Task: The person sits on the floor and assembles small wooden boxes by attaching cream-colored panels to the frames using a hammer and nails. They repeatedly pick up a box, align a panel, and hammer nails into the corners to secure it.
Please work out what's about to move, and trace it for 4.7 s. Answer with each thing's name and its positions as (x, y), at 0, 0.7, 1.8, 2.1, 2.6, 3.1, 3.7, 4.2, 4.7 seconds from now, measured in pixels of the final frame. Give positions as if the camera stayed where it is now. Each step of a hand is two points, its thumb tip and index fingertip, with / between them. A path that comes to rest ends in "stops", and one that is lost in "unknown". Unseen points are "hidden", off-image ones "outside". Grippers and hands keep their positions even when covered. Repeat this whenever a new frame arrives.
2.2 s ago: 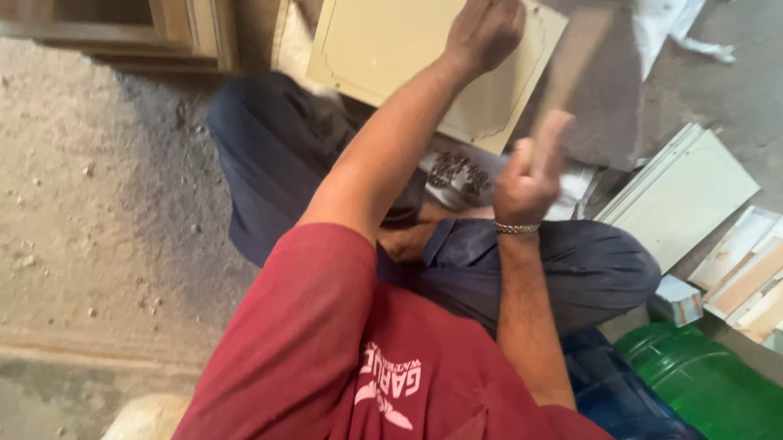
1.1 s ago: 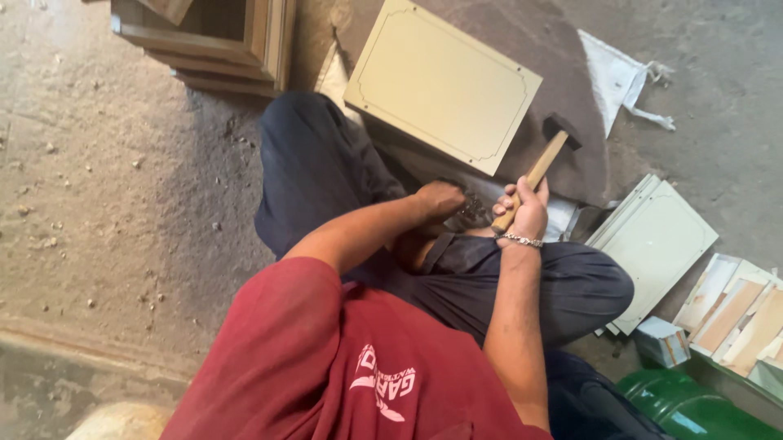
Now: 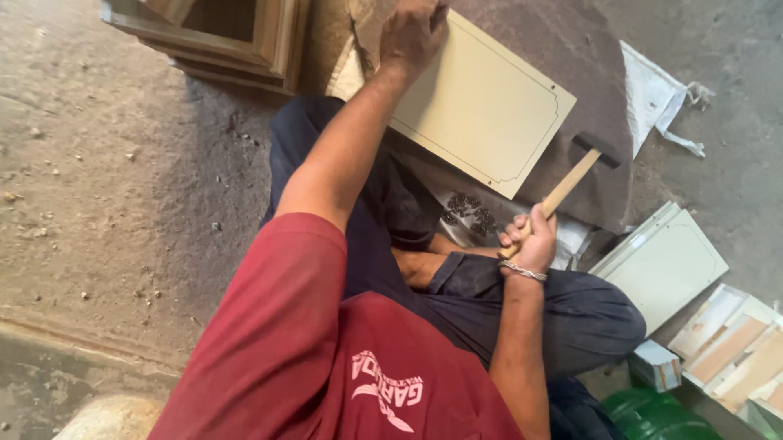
wooden-handled hammer: (565, 189) (493, 89) (469, 63) (610, 66) (499, 48) (486, 67) (570, 184) (580, 200) (580, 200)
wooden box with cream panel: (475, 104) (460, 101) (463, 103) (472, 102) (460, 94) (460, 98) (479, 103) (510, 126) (552, 203)
left hand: (442, 10)/(437, 8) (446, 15)/(449, 1) (446, 4)/outside (432, 11)/(427, 6) (435, 8)/(426, 2) (423, 8)/outside outside (432, 66)/(431, 50) (466, 85)/(476, 77)
right hand: (541, 205)/(539, 204) (469, 158)/(504, 120) (458, 134)/(484, 91) (536, 121)/(599, 97) (467, 121)/(510, 85) (457, 128)/(489, 88) (548, 199)/(558, 188) (525, 163)/(559, 161) (577, 240)/(590, 220)

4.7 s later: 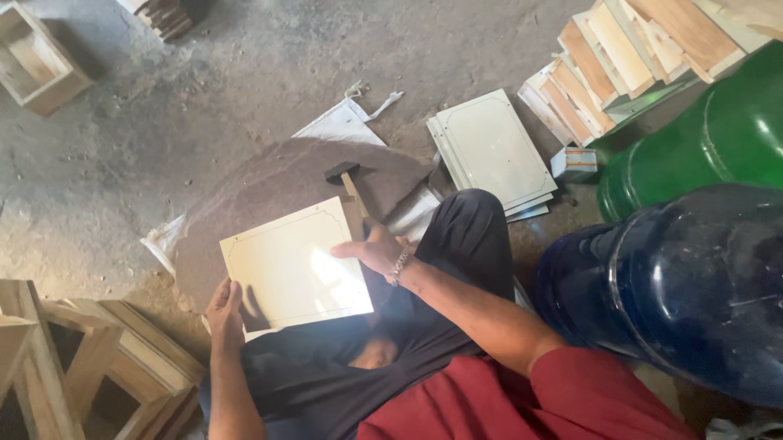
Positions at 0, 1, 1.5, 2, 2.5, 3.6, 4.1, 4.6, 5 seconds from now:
wooden-handled hammer: (354, 196) (354, 196) (354, 196) (356, 214) (347, 212) (336, 211) (342, 215) (269, 158) (260, 203)
open wooden box frame: outside outside outside outside outside (214, 280) (154, 299) (158, 309) (156, 307)
left hand: (236, 283)/(238, 271) (234, 282)/(235, 278) (241, 259)/(240, 273) outside (11, 423)/(5, 420) (212, 256)/(209, 254) (183, 291)/(172, 267) (184, 287)/(166, 272) (183, 282)/(168, 272)

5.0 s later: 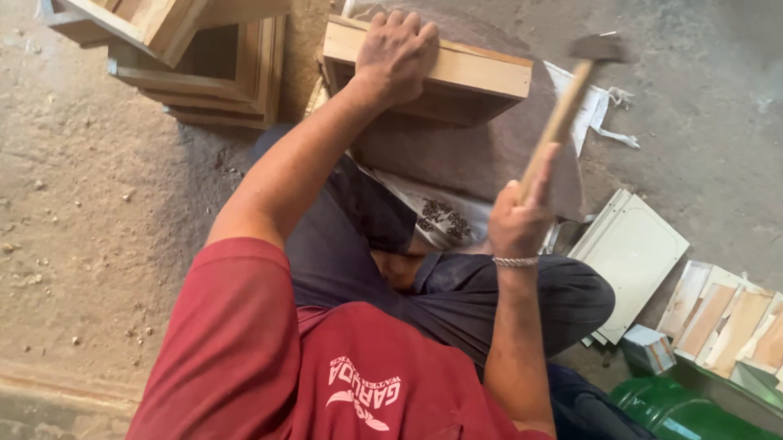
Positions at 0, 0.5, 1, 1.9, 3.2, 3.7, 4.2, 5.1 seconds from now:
wooden-handled hammer: (562, 116) (529, 139) (438, 124) (501, 127) (567, 194) stops
open wooden box frame: (431, 73) (429, 76) (481, 84) (480, 93) (476, 123) (454, 132) stops
cream panel: (630, 263) (630, 263) (630, 263) (630, 263) (648, 277) (622, 232) (580, 161) (460, 141)
left hand: (419, 61)/(427, 40) (371, 75)/(313, 3) (388, 97)/(385, 59) (397, 99)/(391, 73) (425, 176)/(434, 169) (404, 178)/(413, 174) (417, 139)/(419, 112) (389, 100)/(383, 87)
right hand: (512, 185)/(557, 142) (496, 198)/(534, 151) (431, 192)/(446, 137) (461, 187)/(508, 152) (603, 298)/(665, 330) unknown

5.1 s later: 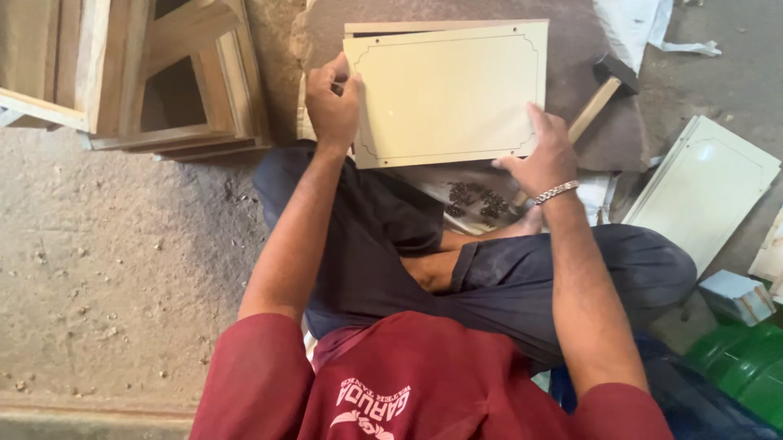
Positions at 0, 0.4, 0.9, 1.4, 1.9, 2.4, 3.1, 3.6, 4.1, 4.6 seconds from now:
wooden-handled hammer: (587, 116) (587, 116) (587, 116) (587, 116) (587, 116) (587, 116) (552, 149) (567, 133) (598, 122) (615, 108)
open wooden box frame: (434, 29) (445, 163) (436, 154) (440, 156) (445, 151) (447, 150) (467, 156) stops
cream panel: (447, 95) (450, 85) (458, 83) (442, 85) (427, 74) (425, 71) (424, 90) stops
left hand: (354, 75)/(344, 62) (338, 31)/(338, 29) unknown
right hand: (498, 164)/(532, 105) (502, 155)/(525, 110) (501, 149)/(524, 111) (497, 147)/(541, 99) (508, 117)/(540, 100) (508, 120)/(537, 103) (542, 138)/(578, 132) (551, 141)/(582, 133) (585, 116)/(583, 121) (600, 104)/(596, 109)

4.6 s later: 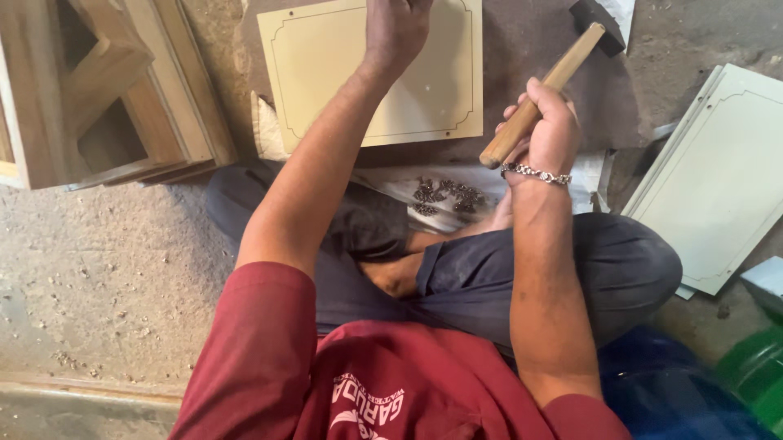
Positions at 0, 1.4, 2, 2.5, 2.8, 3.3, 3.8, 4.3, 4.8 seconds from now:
wooden-handled hammer: (557, 83) (462, 60) (461, 59) (572, 17) (443, 52) (483, 45) (501, 85) (490, 99) (497, 91)
cream panel: (371, 71) (374, 80) (377, 84) (378, 82) (369, 82) (381, 83) (332, 97) stops
left hand: outside outside outside/(418, 3) (420, 12)/(422, 8) (424, 14)/(422, 8) (423, 16)/(422, 14) (396, 43)/(391, 38) (428, 197)/(427, 188) (367, 134)/(376, 130)
right hand: (537, 80)/(539, 84) (464, 127)/(484, 72) (466, 129)/(485, 73) (482, 134)/(512, 70) (448, 132)/(462, 72) (475, 129)/(498, 72) (481, 124)/(515, 76) (472, 124)/(499, 82) (479, 118)/(503, 77)

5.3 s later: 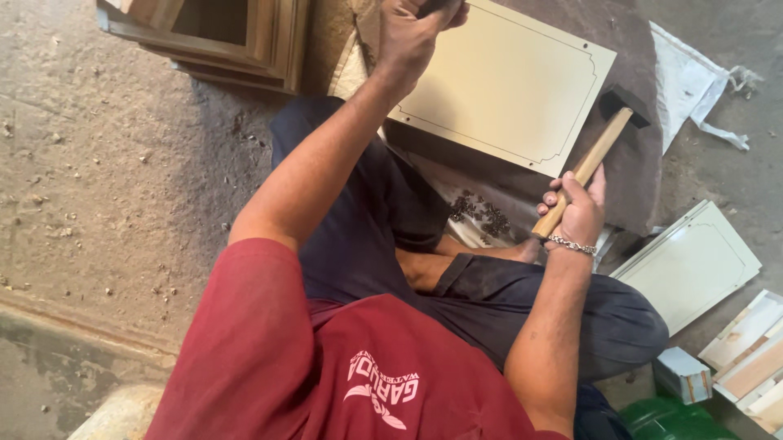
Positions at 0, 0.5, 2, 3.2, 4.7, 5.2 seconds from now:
wooden-handled hammer: (592, 163) (595, 161) (497, 62) (530, 48) (490, 236) (557, 182)
open wooden box frame: (471, 165) (471, 165) (471, 165) (471, 165) (478, 150) (448, 156)
left hand: outside/(461, 6) (446, 1)/(435, 15) (456, 0)/outside (445, 5)/outside (466, 50)/(453, 50) (451, 40)/(430, 36)
right hand: (569, 176)/(594, 152) (574, 176)/(599, 150) (486, 136)/(514, 89) (512, 125)/(549, 77) (475, 266)/(500, 235) (533, 207)/(572, 177)

